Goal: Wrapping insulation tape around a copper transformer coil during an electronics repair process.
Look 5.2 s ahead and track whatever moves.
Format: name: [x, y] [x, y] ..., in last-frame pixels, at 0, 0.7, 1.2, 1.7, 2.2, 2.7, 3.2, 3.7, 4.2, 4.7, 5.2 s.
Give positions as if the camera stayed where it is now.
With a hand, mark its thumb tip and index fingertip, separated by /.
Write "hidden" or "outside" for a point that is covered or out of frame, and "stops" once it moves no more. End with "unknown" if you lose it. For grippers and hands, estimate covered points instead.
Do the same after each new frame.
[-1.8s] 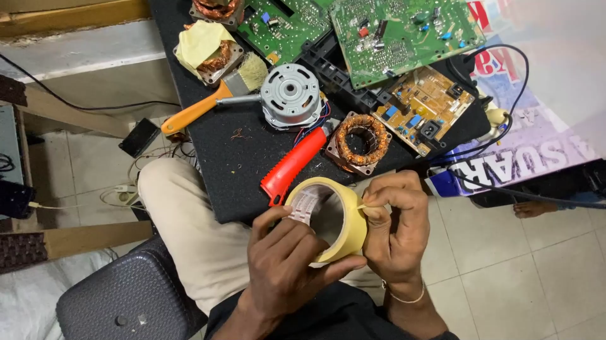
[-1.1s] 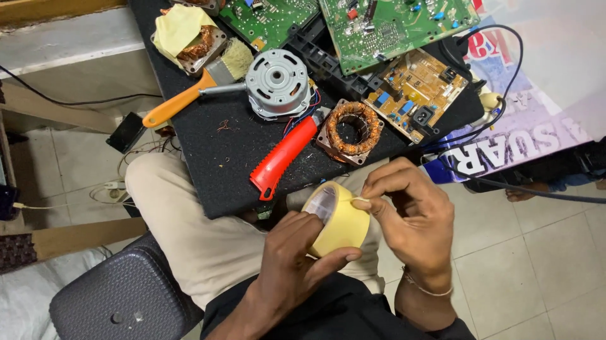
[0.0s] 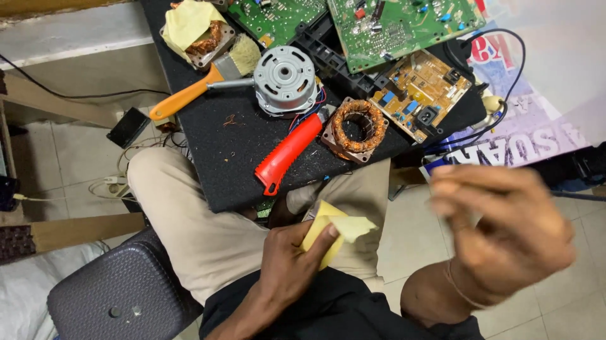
yellow masking tape roll: [324, 234] [307, 247] [314, 238] [326, 234] [322, 233] [333, 229] [337, 212] [335, 214] [338, 219] [338, 227] [327, 232]
copper coil on square metal core: [356, 129] [355, 144] [332, 162] [333, 162] [326, 161] stops
left hand: [335, 227]/[307, 255] [309, 229]/[312, 259] [312, 218]/[321, 256] [318, 209]/[329, 238] [323, 208]/[332, 238] [350, 248]/[354, 258] [345, 241]/[348, 236] [341, 243]/[337, 246] [344, 245]/[338, 252] [348, 263]/[342, 253] [336, 245]/[334, 256]
right hand: [428, 192]/[444, 188] [346, 170]/[357, 160] [331, 191]/[342, 168] [350, 208]/[343, 180] [335, 207]/[331, 194] [350, 137]/[354, 138] [341, 119]/[342, 119] [337, 124]/[341, 131] [340, 128]/[321, 132] [340, 125]/[316, 132] [335, 124]/[315, 133]

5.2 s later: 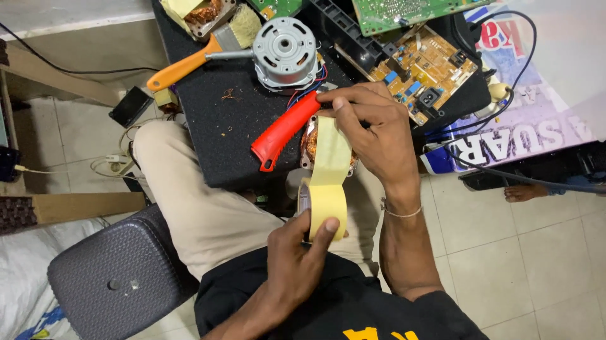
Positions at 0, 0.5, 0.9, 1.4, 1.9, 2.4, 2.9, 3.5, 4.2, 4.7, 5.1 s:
yellow masking tape roll: [324, 210] [328, 195] [327, 193] [326, 191] [316, 184] [325, 192] [323, 193] [334, 200] [317, 200] [315, 206] [311, 208]
copper coil on square metal core: [329, 144] [329, 144] [329, 144] [329, 144] [329, 144] [325, 130] [328, 134] [361, 152] [358, 180] [358, 192] [351, 193]
left hand: [333, 222]/[331, 234] [334, 178]/[351, 200] [331, 174]/[348, 201] [328, 173]/[319, 200] [326, 178]/[311, 204] [330, 169]/[347, 194] [329, 176]/[347, 190] [344, 212]/[342, 217] [324, 192]/[315, 144] [324, 196]/[329, 166] [331, 195]/[328, 170]
right hand: [337, 98]/[317, 108] [332, 105]/[324, 114] [340, 153]/[320, 108] [330, 157]/[323, 109] [307, 197]/[300, 148] [317, 165]/[307, 90] [319, 163]/[334, 101] [376, 153]/[356, 116] [374, 178]/[358, 147] [340, 223]/[353, 169] [359, 174]/[353, 173]

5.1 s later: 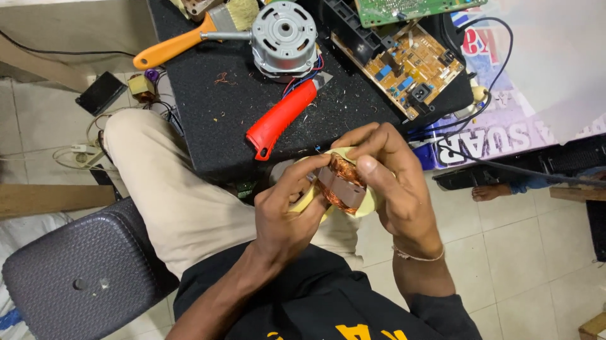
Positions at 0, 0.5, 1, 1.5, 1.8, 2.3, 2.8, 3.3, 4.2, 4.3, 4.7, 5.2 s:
yellow masking tape roll: [308, 198] [314, 208] [318, 206] [322, 194] [315, 190] [317, 185] [329, 197] [333, 207] [336, 276] [322, 269] [276, 201] [288, 170]
copper coil on square metal core: [348, 182] [329, 165] [340, 149] [362, 146] [362, 145] [357, 158] [338, 141] [328, 147] [346, 224] [331, 212] [268, 127] [281, 98]
red utility knife: [283, 117] [283, 117] [283, 117] [283, 117] [283, 117] [283, 117] [283, 117] [283, 117] [281, 121] [288, 124] [339, 128] [381, 122]
left hand: [327, 186]/[326, 160] [318, 180]/[310, 145] [339, 199]/[302, 152] [363, 221]/[331, 190] [355, 215]/[325, 187] [351, 189]/[306, 123] [339, 169]/[334, 138] [347, 179]/[332, 156] [355, 252]/[349, 230] [338, 245]/[333, 212] [274, 163]/[277, 144] [287, 123]/[291, 114]
right hand: [363, 161]/[355, 161] [345, 211]/[354, 148] [358, 157]/[361, 120] [403, 141]/[390, 114] [411, 129]/[384, 114] [400, 130]/[367, 123] [359, 153]/[339, 116] [342, 150]/[332, 139] [268, 147]/[269, 97] [275, 132]/[283, 103] [333, 125]/[327, 77] [370, 132]/[368, 78]

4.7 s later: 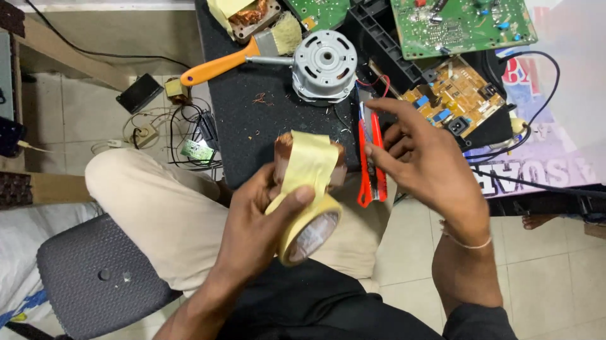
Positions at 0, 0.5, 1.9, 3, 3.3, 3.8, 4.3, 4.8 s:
yellow masking tape roll: [306, 227] [319, 196] [325, 192] [329, 195] [329, 190] [326, 186] [322, 186] [322, 192]
copper coil on square metal core: [310, 161] [323, 132] [324, 126] [332, 128] [326, 124] [319, 123] [295, 133] [297, 133]
red utility knife: [371, 154] [417, 153] [376, 153] [404, 165] [415, 142] [378, 114] hidden hidden
left hand: [309, 191]/[311, 169] [324, 151]/[326, 139] [323, 169]/[311, 128] [311, 146]/[310, 121] [302, 139]/[307, 122] [311, 150]/[305, 125] [305, 157]/[304, 122] [316, 169]/[297, 119]
right hand: [367, 153]/[366, 106] [406, 166]/[409, 112] [397, 154]/[339, 141] [441, 165]/[367, 150] [433, 153]/[408, 121] [381, 111]/[375, 102] [294, 124]/[283, 128] [291, 125]/[286, 132]

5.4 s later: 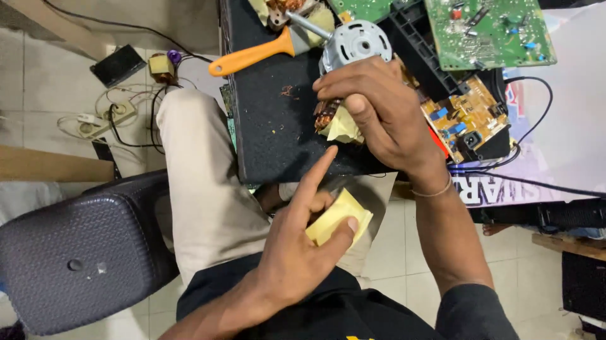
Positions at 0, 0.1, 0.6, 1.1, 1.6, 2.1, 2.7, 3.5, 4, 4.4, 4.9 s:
yellow masking tape roll: [338, 219] [332, 215] [298, 89] [285, 98] stops
copper coil on square metal core: [339, 123] [339, 120] [360, 116] [406, 146] [418, 139] [420, 145] [414, 169] [401, 167] [411, 161] [406, 166] [400, 154]
left hand: [350, 220]/[331, 147] [346, 213]/[326, 147] [336, 108]/[328, 61] [397, 139]/[386, 98] [410, 150]/[422, 107] [409, 161]/[416, 106] [414, 171]/[411, 121] [406, 139]/[411, 120] [450, 196]/[406, 124] [429, 189]/[408, 136] [393, 169]/[399, 124]
right hand: [351, 104]/[323, 99] [355, 113]/[333, 91] [347, 134]/[379, 86] [393, 162]/[428, 120] [443, 153]/[420, 116] [432, 152]/[419, 124] [474, 144]/[412, 129] [425, 164]/[400, 140] [446, 156]/[380, 182] [439, 152]/[389, 200] [436, 144]/[378, 169]

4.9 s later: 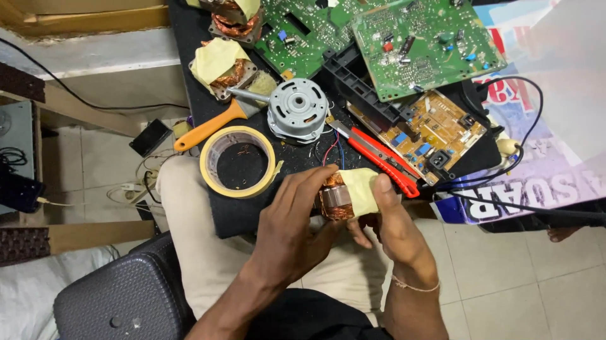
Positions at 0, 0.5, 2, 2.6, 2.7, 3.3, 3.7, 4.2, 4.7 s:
copper coil on square metal core: [348, 194] [337, 176] [347, 179] [354, 177] [355, 177] [346, 181] [349, 181] [354, 180] [354, 179]
left hand: [342, 211]/[331, 170] [359, 197]/[328, 149] [326, 180]/[331, 175] [341, 185]/[349, 185] [338, 186]/[345, 184] [326, 197]/[316, 203] [326, 194]/[323, 207] [343, 190]/[331, 202] [344, 199]/[341, 196]
right hand: [383, 178]/[341, 208] [366, 178]/[370, 153] [371, 181]/[351, 149] [374, 182]/[349, 152] [376, 182]/[350, 151] stops

